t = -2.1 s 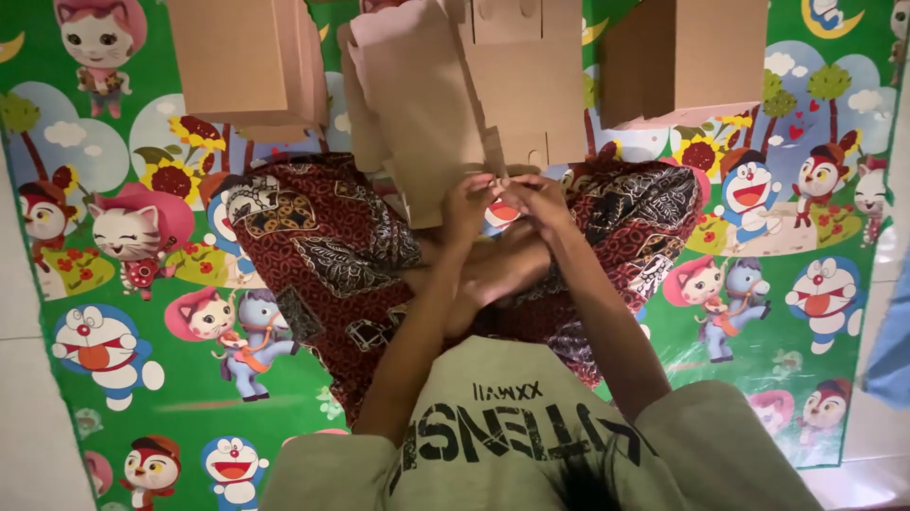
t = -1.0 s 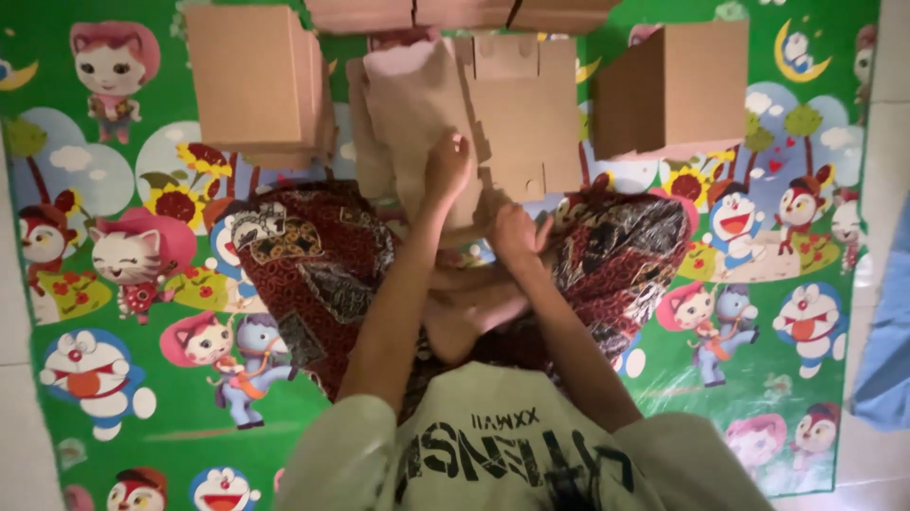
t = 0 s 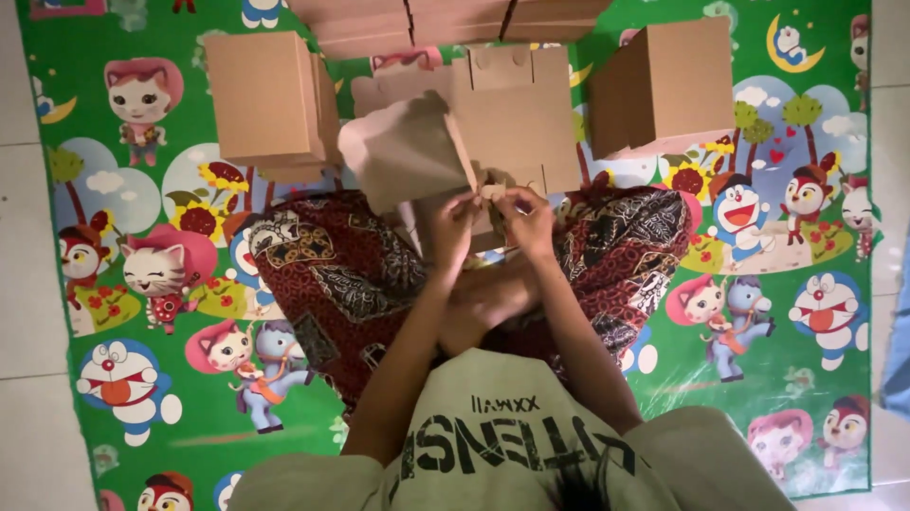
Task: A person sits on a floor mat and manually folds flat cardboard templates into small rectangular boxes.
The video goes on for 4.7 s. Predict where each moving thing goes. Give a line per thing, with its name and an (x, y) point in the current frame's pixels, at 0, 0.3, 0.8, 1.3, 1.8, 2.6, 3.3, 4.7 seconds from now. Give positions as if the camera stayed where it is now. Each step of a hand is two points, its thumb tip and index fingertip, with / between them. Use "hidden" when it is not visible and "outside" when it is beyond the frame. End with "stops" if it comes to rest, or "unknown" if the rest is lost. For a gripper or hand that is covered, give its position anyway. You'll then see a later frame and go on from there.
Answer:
brown cardboard folding box: (424, 173) (421, 174) (434, 164) (454, 127) (458, 131) (451, 169) (455, 180) (447, 172)
left hand: (479, 201)/(476, 193) (485, 204)/(472, 196) (497, 193)/(489, 186) (513, 154)/(500, 149) (422, 204)/(436, 174) (494, 202)/(485, 208) (496, 193)/(492, 195) (506, 171)/(497, 174)
right hand: (494, 199)/(501, 195) (491, 203)/(493, 199) (488, 208)/(494, 196) (487, 214)/(505, 161) (541, 149)/(511, 121) (500, 184)/(525, 178) (513, 189)/(514, 183) (505, 196)/(509, 190)

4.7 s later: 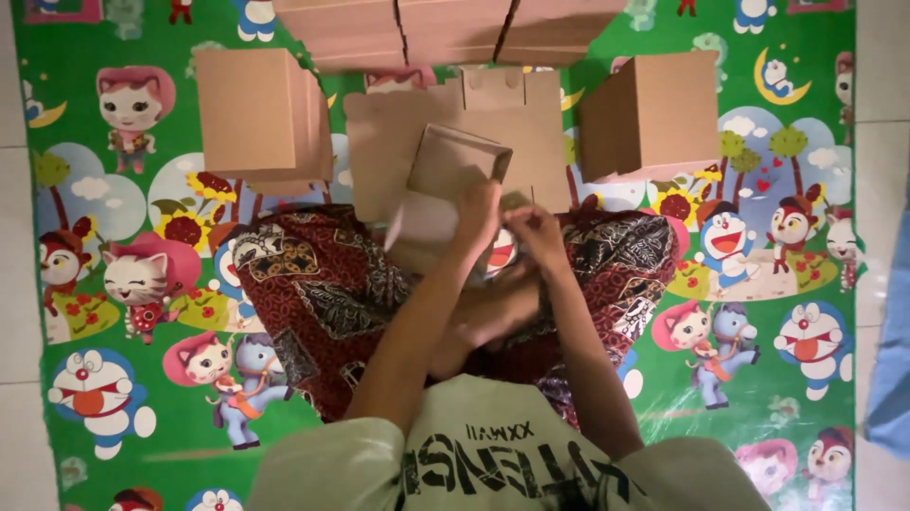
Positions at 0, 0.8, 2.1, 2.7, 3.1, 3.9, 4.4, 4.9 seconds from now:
brown cardboard folding box: (448, 196) (436, 159) (452, 170) (454, 167) (451, 167) (452, 174) stops
left hand: (506, 198)/(497, 201) (432, 253)/(427, 234) (462, 243)/(462, 232) (464, 251)/(463, 239) (454, 245)/(449, 235) (450, 234)/(447, 208) (447, 234)/(451, 215) (448, 232)/(453, 217)
right hand: (504, 222)/(508, 216) (450, 237)/(455, 234) (470, 247)/(475, 239) (465, 247)/(472, 242) (470, 237)/(475, 214) (468, 214)/(470, 209) (466, 210)/(467, 202) (465, 211)/(465, 201)

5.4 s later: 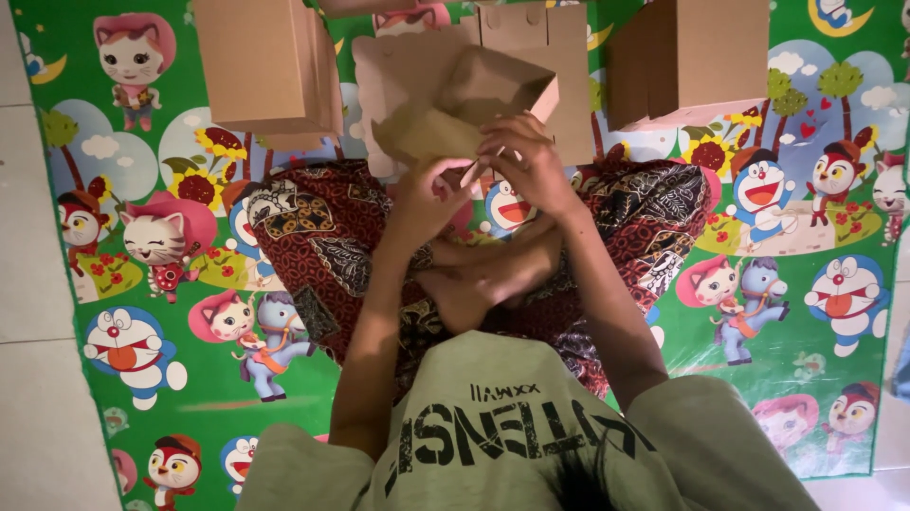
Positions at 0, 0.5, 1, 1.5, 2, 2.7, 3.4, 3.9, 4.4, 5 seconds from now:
brown cardboard folding box: (466, 116) (475, 116) (479, 120) (502, 143) (494, 145) (494, 164) (476, 148) (468, 155) (490, 129) (465, 140)
left hand: (475, 189)/(472, 162) (471, 194)/(455, 145) (461, 190)/(460, 185) (536, 151)/(504, 124) (527, 142)/(526, 122) (502, 118)/(494, 105) (511, 155)/(499, 144) (514, 158)/(499, 148) (506, 157)/(502, 157) (536, 142)/(532, 127)
right hand: (481, 160)/(481, 151) (509, 161)/(516, 136) (583, 187)/(584, 170) (511, 213)/(544, 166) (530, 169)/(566, 122) (556, 124)/(553, 108) (522, 143)/(524, 138) (525, 156)/(524, 149) (502, 165)/(529, 146) (523, 159)/(545, 146)

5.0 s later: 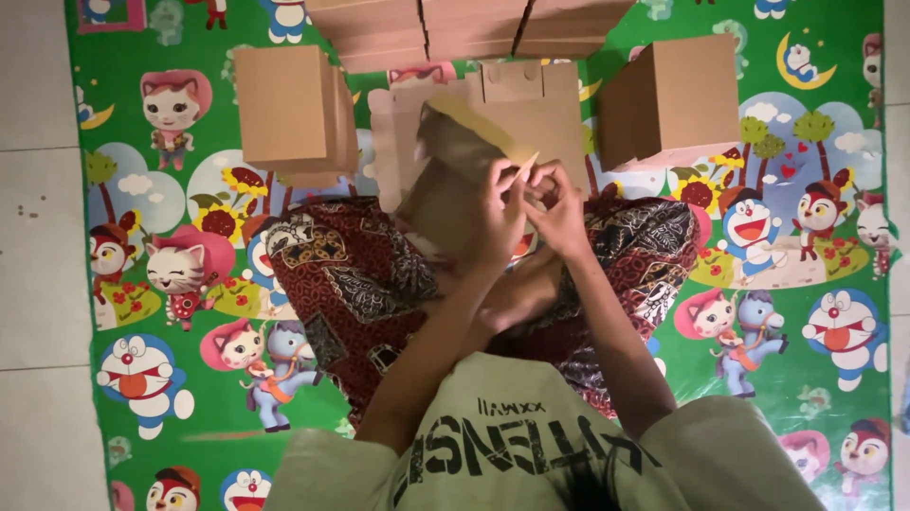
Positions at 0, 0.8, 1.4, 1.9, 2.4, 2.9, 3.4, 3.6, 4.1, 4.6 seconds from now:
brown cardboard folding box: (462, 177) (497, 151) (491, 163) (487, 173) (486, 178) (486, 175) (492, 183) (488, 190) (485, 198) (482, 199)
left hand: (525, 178)/(521, 165) (461, 171)/(445, 163) (463, 199)/(459, 181) (461, 241)/(451, 234) (422, 144)/(409, 153) (445, 171)/(427, 143) (436, 189)/(439, 163) (426, 204)/(432, 170) (452, 214)/(435, 202) (449, 231)/(438, 214)
right hand: (515, 195)/(534, 184) (525, 176)/(529, 173) (517, 195)/(534, 186) (536, 232)/(536, 224) (506, 217)/(536, 179) (529, 178)/(536, 134) (530, 200)/(530, 151) (540, 190)/(538, 169) (516, 210)/(528, 189) (515, 212)/(540, 185)

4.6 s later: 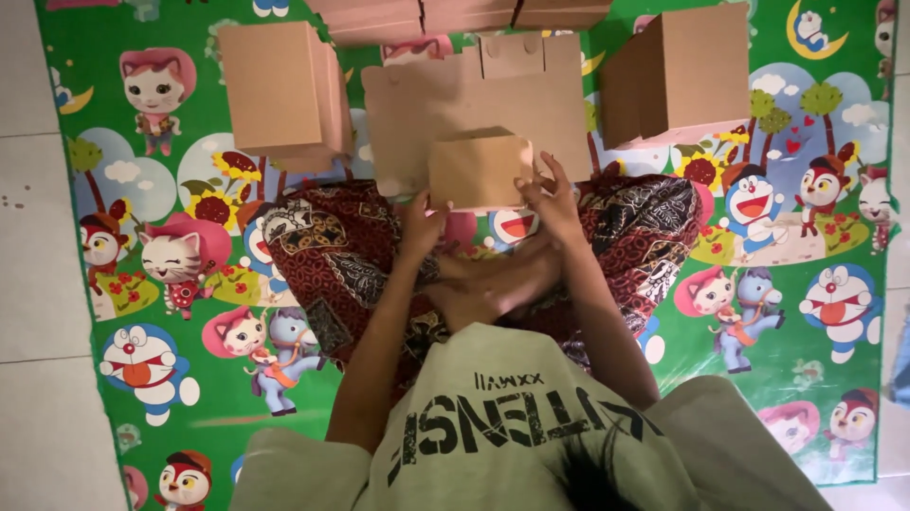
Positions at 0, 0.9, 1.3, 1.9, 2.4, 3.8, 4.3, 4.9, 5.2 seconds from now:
brown cardboard folding box: (481, 172) (479, 173) (480, 180) (209, 81) (226, 71) (241, 77) stops
flat cardboard box template: (476, 111) (476, 111) (476, 111) (476, 111) (476, 111) (478, 132) (463, 120) (448, 128) (452, 121)
left hand: (448, 206)/(436, 188) (449, 194)/(438, 189) (456, 209)/(446, 201) (240, 132)/(235, 149) (265, 126)/(227, 151) (458, 210)/(418, 182) (441, 219)/(432, 178) (430, 213)/(425, 181) (450, 229)/(425, 181)
right hand: (516, 185)/(541, 156) (516, 189)/(525, 181) (536, 185)/(540, 171) (539, 200)/(546, 176) (537, 204)/(534, 175) (539, 172)/(555, 161) (511, 166)/(539, 142) (515, 84)/(536, 65) (522, 131)/(533, 132)

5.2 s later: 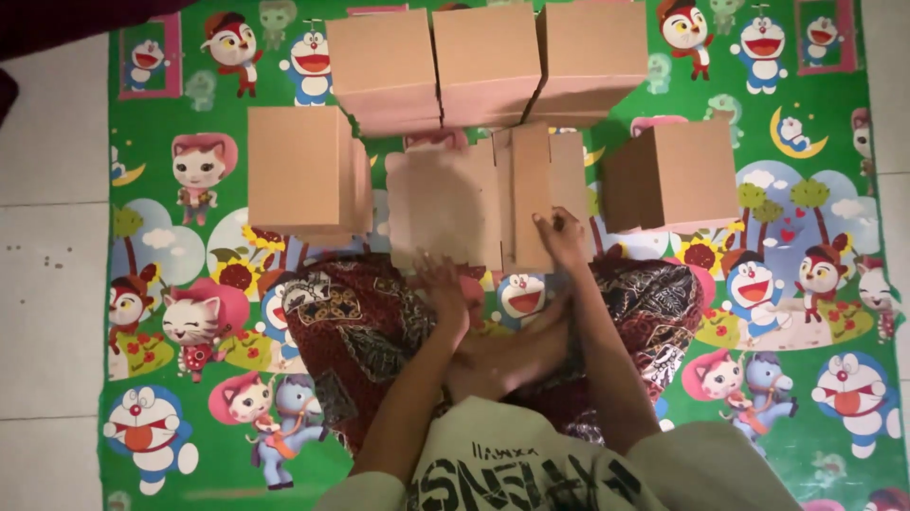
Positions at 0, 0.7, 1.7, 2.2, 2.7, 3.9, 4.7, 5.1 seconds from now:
flat cardboard box template: (472, 203) (463, 201) (447, 202) (447, 201) (455, 218) (498, 215) (497, 221) (494, 214)
left hand: (466, 300)/(444, 255) (447, 278)/(448, 250) (470, 280)/(454, 246) (473, 284)/(453, 253) (463, 286)/(456, 260) (441, 270)/(417, 247) (446, 237)/(438, 203) (429, 186)/(419, 173)
right hand: (536, 215)/(546, 216) (518, 237)/(531, 204) (478, 185)/(483, 161) (458, 246)/(461, 227) (453, 198)/(451, 179) (560, 247)/(559, 210) (563, 239)/(559, 212) (563, 225)/(561, 203)

